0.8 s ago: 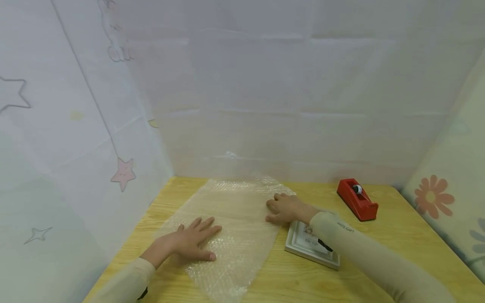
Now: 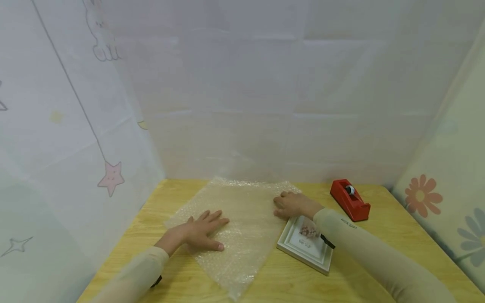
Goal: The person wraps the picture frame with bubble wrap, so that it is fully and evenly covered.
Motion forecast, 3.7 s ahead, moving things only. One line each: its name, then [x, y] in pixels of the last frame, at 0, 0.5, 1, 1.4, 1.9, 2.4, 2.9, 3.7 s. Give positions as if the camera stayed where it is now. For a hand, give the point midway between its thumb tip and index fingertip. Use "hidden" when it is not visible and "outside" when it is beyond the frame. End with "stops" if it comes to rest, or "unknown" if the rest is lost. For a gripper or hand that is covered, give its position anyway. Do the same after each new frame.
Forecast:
white picture frame: [306, 240] [306, 240] [306, 240] [306, 240] [311, 239] [311, 237] [310, 237] [314, 229]
right hand: [268, 207] [273, 201] [298, 205] [322, 218] [332, 233] [329, 235] [325, 237] [329, 230]

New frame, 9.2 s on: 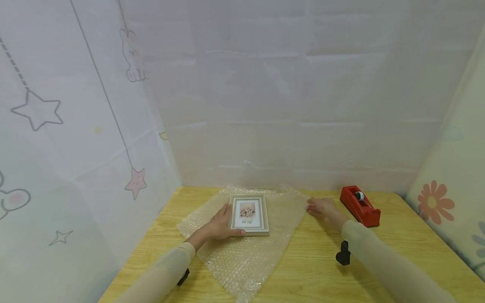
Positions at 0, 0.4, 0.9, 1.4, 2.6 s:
right hand: [303, 201] [298, 203] [293, 200] [287, 191] [247, 190]

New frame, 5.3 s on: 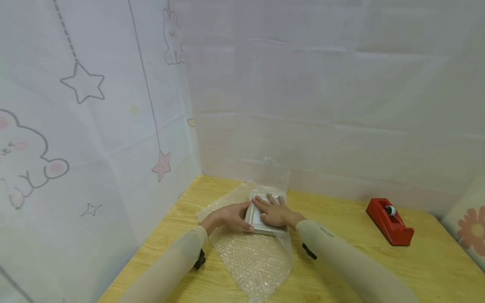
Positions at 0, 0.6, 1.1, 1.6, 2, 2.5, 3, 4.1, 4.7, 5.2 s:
clear bubble wrap sheet: [253, 237] [253, 236] [252, 235] [252, 235] [254, 234] [259, 234] [261, 234] [266, 234] stops
left hand: [246, 213] [233, 209] [199, 203] [201, 210] [214, 204] [227, 197] [236, 195] [266, 208] [271, 219] [277, 223]

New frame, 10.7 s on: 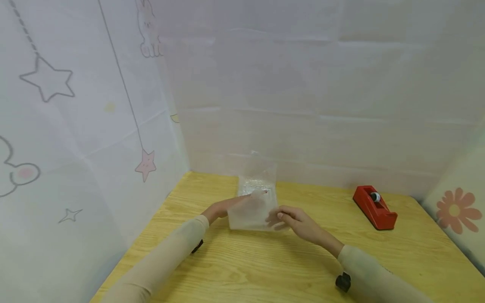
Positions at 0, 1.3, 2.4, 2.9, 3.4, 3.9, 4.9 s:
clear bubble wrap sheet: [254, 207] [260, 204] stops
left hand: [249, 195] [248, 182] [259, 213] [260, 213] [260, 213] [262, 215] [263, 226]
right hand: [267, 215] [269, 199] [270, 197] [274, 201] [272, 201] [271, 202] [279, 182]

